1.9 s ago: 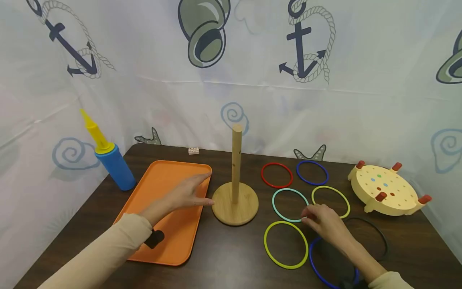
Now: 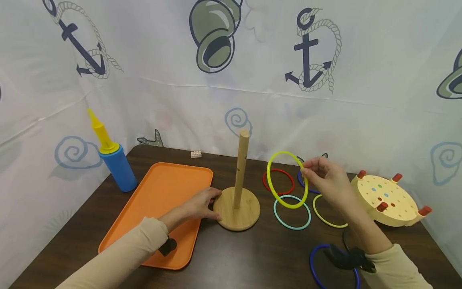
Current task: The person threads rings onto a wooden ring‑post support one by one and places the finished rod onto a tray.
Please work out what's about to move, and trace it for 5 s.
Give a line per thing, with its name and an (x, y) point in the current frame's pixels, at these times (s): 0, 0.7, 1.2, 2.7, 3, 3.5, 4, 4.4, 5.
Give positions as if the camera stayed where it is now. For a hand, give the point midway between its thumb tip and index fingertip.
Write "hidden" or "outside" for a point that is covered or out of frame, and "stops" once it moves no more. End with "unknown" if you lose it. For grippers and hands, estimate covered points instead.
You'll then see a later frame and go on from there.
bright yellow ring: (287, 180) (250, 149) (241, 197) (235, 205) stops
large blue ring: (334, 269) (334, 269) (334, 269) (334, 269) (334, 269) (334, 269) (335, 271) (327, 272) (311, 267)
right hand: (294, 170) (260, 144) (250, 187) (246, 193) (265, 195) (303, 221) (311, 243) (309, 246) (305, 243)

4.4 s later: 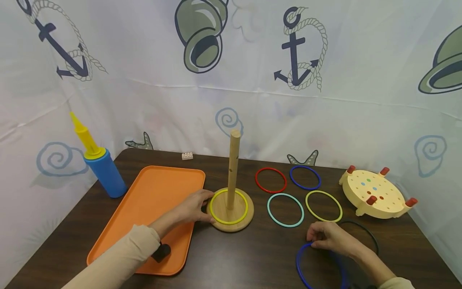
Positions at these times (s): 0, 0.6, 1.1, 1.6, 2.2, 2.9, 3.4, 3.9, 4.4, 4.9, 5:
large blue ring: (321, 267) (305, 263) (293, 238) (274, 183) (237, 151) (231, 198) (230, 206) stops
right hand: (303, 243) (300, 240) (292, 215) (284, 165) (251, 137) (240, 187) (237, 193) (236, 193) (236, 193) (243, 191) (248, 192)

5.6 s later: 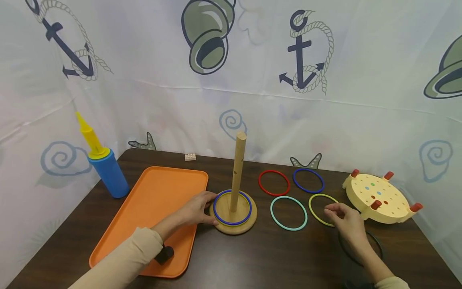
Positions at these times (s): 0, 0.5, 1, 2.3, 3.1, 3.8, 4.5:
black ring: (361, 246) (361, 246) (361, 246) (339, 235) (308, 195) (268, 164) (242, 156)
right hand: (319, 209) (371, 229) (370, 236) (348, 225) (319, 184) (281, 152) (256, 147)

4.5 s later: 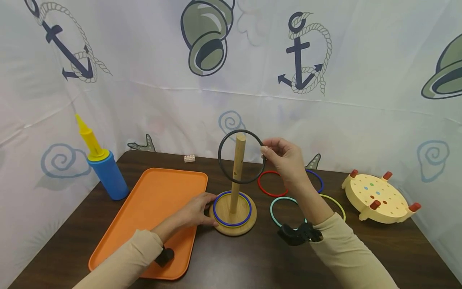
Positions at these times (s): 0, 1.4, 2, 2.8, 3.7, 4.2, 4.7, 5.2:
black ring: (242, 157) (234, 208) stops
right hand: (255, 148) (241, 195) (241, 196) (250, 193) (284, 193) (284, 197) stops

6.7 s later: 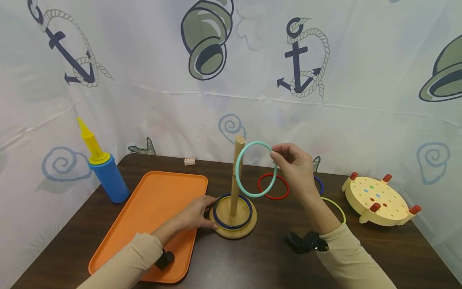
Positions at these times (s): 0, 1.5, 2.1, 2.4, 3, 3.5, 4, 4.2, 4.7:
light turquoise ring: (256, 169) (236, 199) (236, 205) (236, 207) (234, 209) stops
right hand: (265, 152) (242, 184) (243, 190) (242, 192) (240, 194) (239, 196) (239, 196) (238, 196) (242, 195)

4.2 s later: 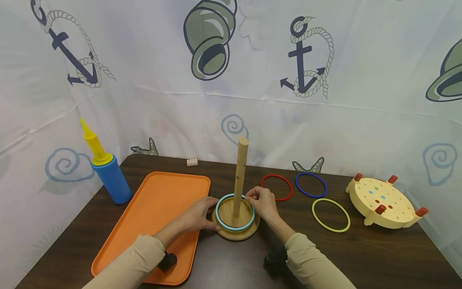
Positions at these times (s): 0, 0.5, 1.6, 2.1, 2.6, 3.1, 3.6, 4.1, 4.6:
pale yellow ring: (331, 215) (331, 215) (331, 215) (331, 215) (331, 215) (329, 216) (327, 218) (324, 218) (319, 218)
right hand: (241, 197) (244, 196) (322, 196) (326, 198) (327, 200) (327, 202) (329, 205) (328, 207) (323, 206)

